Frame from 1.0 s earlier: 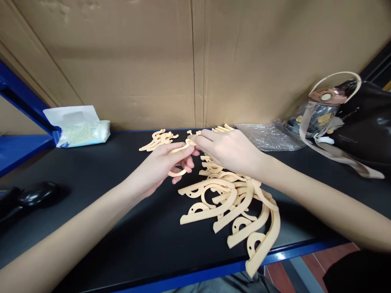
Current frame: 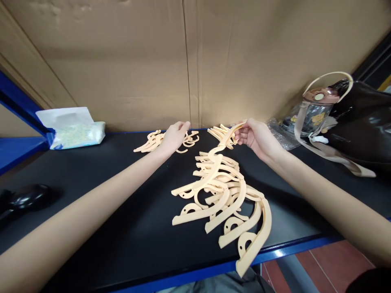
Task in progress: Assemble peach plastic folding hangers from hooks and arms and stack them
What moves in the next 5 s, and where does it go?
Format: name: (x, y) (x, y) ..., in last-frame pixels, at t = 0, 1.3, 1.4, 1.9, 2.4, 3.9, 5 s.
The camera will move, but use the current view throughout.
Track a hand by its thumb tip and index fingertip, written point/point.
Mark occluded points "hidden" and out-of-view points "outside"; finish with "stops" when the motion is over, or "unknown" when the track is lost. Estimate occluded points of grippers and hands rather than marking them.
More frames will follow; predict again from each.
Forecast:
peach plastic hanger hook: (182, 148) (179, 147) (179, 147) (179, 147) (185, 140) hidden hidden
peach plastic hanger arm: (231, 133) (205, 159) (209, 157) (218, 130) hidden hidden hidden
peach hanger arm extension: (214, 164) (196, 182) (201, 166) (154, 136) hidden hidden hidden
peach folding hanger: (203, 213) (203, 213) (203, 213) (203, 213) (203, 213) (189, 219) (258, 226)
peach hanger arm extension: hidden hidden hidden hidden hidden (190, 172) (172, 168)
peach plastic hanger arm: (195, 185) (195, 185) (195, 185) (195, 185) (195, 185) (201, 162) (221, 166)
peach plastic hanger hook: (199, 197) (199, 197) (199, 197) (199, 197) (199, 197) (185, 201) (293, 173)
peach hanger arm extension: hidden hidden hidden hidden hidden (173, 216) (271, 238)
left hand: (190, 123)/(193, 131) (207, 169)/(203, 184) (206, 169)/(199, 184) (162, 135)/(154, 135) (187, 151)/(187, 152) (190, 160)/(188, 169) (177, 152)/(167, 163)
right hand: (241, 126)/(238, 126) (213, 163)/(210, 161) (222, 160)/(215, 160) (215, 125)/(216, 127) (194, 129)/(190, 127) (200, 168)/(203, 165) (206, 146)/(207, 156)

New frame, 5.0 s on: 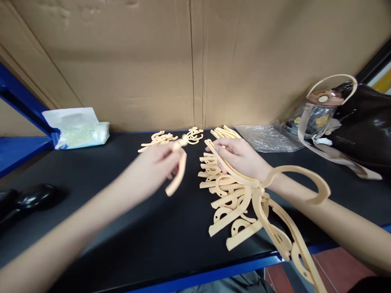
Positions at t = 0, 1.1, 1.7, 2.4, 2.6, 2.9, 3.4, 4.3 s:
peach folding hanger: (269, 228) (184, 202) (160, 187) (161, 205) (156, 203) (167, 192) (198, 171) (209, 157)
peach hanger arm extension: (179, 169) (161, 139) hidden hidden hidden hidden hidden hidden
peach plastic hanger arm: (227, 167) (223, 158) (206, 145) (199, 171) (220, 140) (224, 126) hidden hidden
peach plastic hanger hook: (302, 175) (260, 223) (208, 170) (191, 206) (187, 202) (171, 190) (179, 177) (174, 187)
peach hanger arm extension: (281, 240) (173, 222) (159, 202) (165, 218) (160, 210) (163, 209) (195, 188) (219, 228)
left hand: (184, 153)/(174, 164) (172, 141)/(162, 132) (198, 160)/(199, 166) (206, 181)/(184, 189) (203, 176)/(191, 186) (193, 163)/(173, 172) (192, 147)/(195, 163) (196, 154)/(191, 168)
right hand: (213, 147)/(214, 157) (232, 140)/(233, 136) (220, 153)/(223, 149) (211, 173)/(205, 171) (227, 142)/(224, 149) (226, 124)/(226, 131) (196, 161)/(200, 170) (207, 161)/(206, 160)

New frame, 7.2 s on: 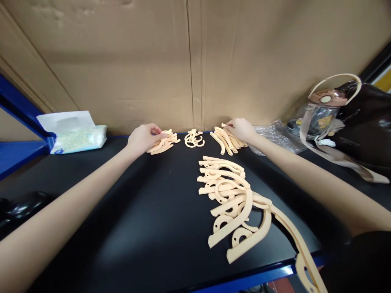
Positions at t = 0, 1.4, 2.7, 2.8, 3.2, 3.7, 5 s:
peach folding hanger: (234, 224) (223, 260) (220, 195) (219, 193) (215, 181) (192, 163) (182, 182)
peach hanger arm extension: hidden (187, 160) (181, 123) (170, 142) (167, 124) (164, 134) hidden
peach plastic hanger arm: hidden (205, 158) (209, 155) (208, 154) (198, 148) (215, 112) (236, 159)
peach plastic hanger hook: hidden (209, 233) (198, 180) (198, 179) (197, 170) (269, 127) (268, 230)
peach hanger arm extension: hidden (203, 272) (216, 210) (216, 208) (202, 194) (189, 180) (164, 196)
left hand: (168, 135)/(160, 135) (199, 162)/(198, 176) (186, 123)/(186, 135) (185, 122)/(185, 133) (173, 117)/(170, 129) (173, 137)/(165, 135) (177, 136)/(196, 153)
right hand: (227, 126)/(226, 130) (211, 165)/(208, 160) (191, 124)/(196, 127) (188, 123)/(193, 123) (180, 117)/(182, 122) (215, 98)/(209, 100) (249, 149)/(253, 147)

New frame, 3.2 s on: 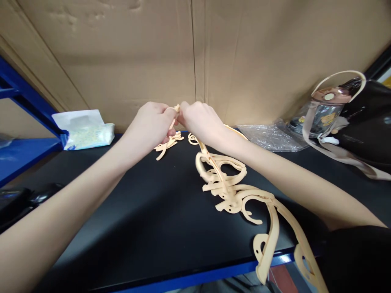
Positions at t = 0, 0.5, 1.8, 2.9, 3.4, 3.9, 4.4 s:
peach folding hanger: (218, 173) (196, 157) (184, 177) (160, 199) (165, 191) (194, 169) (201, 175)
peach hanger arm extension: (173, 120) (169, 132) hidden hidden hidden hidden hidden
peach plastic hanger arm: (201, 144) (218, 110) (238, 154) (198, 163) (230, 126) hidden hidden
peach plastic hanger hook: (201, 165) (270, 123) (268, 220) (200, 187) (173, 180) (166, 179) (168, 168)
peach hanger arm extension: (206, 188) (192, 174) (170, 188) (182, 234) (149, 239) (209, 238) (211, 241)
left hand: (178, 114)/(176, 125) (177, 134)/(170, 133) (182, 131)/(200, 149) (202, 171)/(181, 180) (196, 160)/(174, 170) (177, 152)/(201, 146) (184, 158)/(182, 169)
right hand: (184, 115)/(186, 119) (218, 96)/(212, 98) (251, 144)/(255, 143) (211, 159)/(206, 163) (231, 122)/(229, 129) (193, 132)/(189, 142) (193, 154)/(184, 141)

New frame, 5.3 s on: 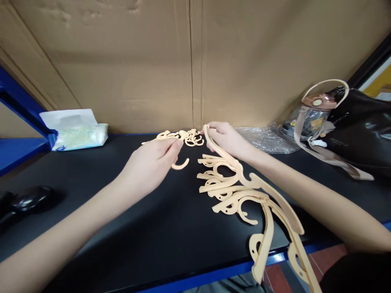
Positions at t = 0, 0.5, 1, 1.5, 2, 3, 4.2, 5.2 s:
peach folding hanger: (222, 152) (231, 148) (224, 134) (212, 154) (209, 158) (204, 157) (207, 157) (234, 136)
peach plastic hanger hook: (180, 159) (197, 135) hidden hidden hidden hidden hidden hidden
peach hanger arm extension: (275, 198) (252, 213) (186, 161) (193, 176) (197, 174) (192, 171) (160, 138) hidden
left hand: (182, 142)/(173, 160) (200, 131)/(195, 137) (195, 139)/(209, 162) (206, 161)/(210, 174) (201, 160)/(204, 173) (200, 155)/(200, 170) (171, 137)/(159, 132) (173, 145)/(164, 129)
right hand: (206, 130)/(205, 138) (232, 135)/(230, 136) (244, 128)/(250, 125) (218, 155)/(209, 149) (221, 162)/(215, 165) (211, 155)/(204, 151) (215, 161)/(215, 161) (235, 131)/(233, 131)

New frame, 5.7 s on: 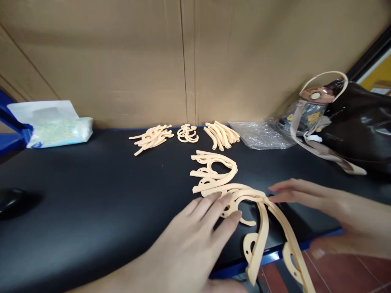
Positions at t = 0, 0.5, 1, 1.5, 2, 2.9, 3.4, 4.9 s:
peach folding hanger: (289, 236) (280, 239) (270, 229) (285, 272) (270, 270) (236, 180) (163, 161) (157, 182)
peach hanger arm extension: (228, 213) (230, 216) (199, 180) (165, 236) (187, 219) (155, 135) hidden hidden
peach plastic hanger arm: (241, 195) (242, 199) (213, 155) (215, 186) (207, 173) (222, 134) (207, 135) (227, 127)
left hand: (247, 290)/(241, 213) (220, 221)/(229, 207) (184, 154)/(187, 165) (211, 177)/(197, 203) (208, 176)/(203, 196) (181, 122)/(198, 146) (186, 144)/(192, 145) (201, 160)/(175, 186)
right hand: (297, 236)/(265, 199) (282, 241)/(276, 227) (234, 190)/(234, 166) (206, 186)/(210, 190) (229, 180)/(210, 177) (224, 116)/(220, 112) (217, 131)/(223, 127) (219, 116)/(223, 120)

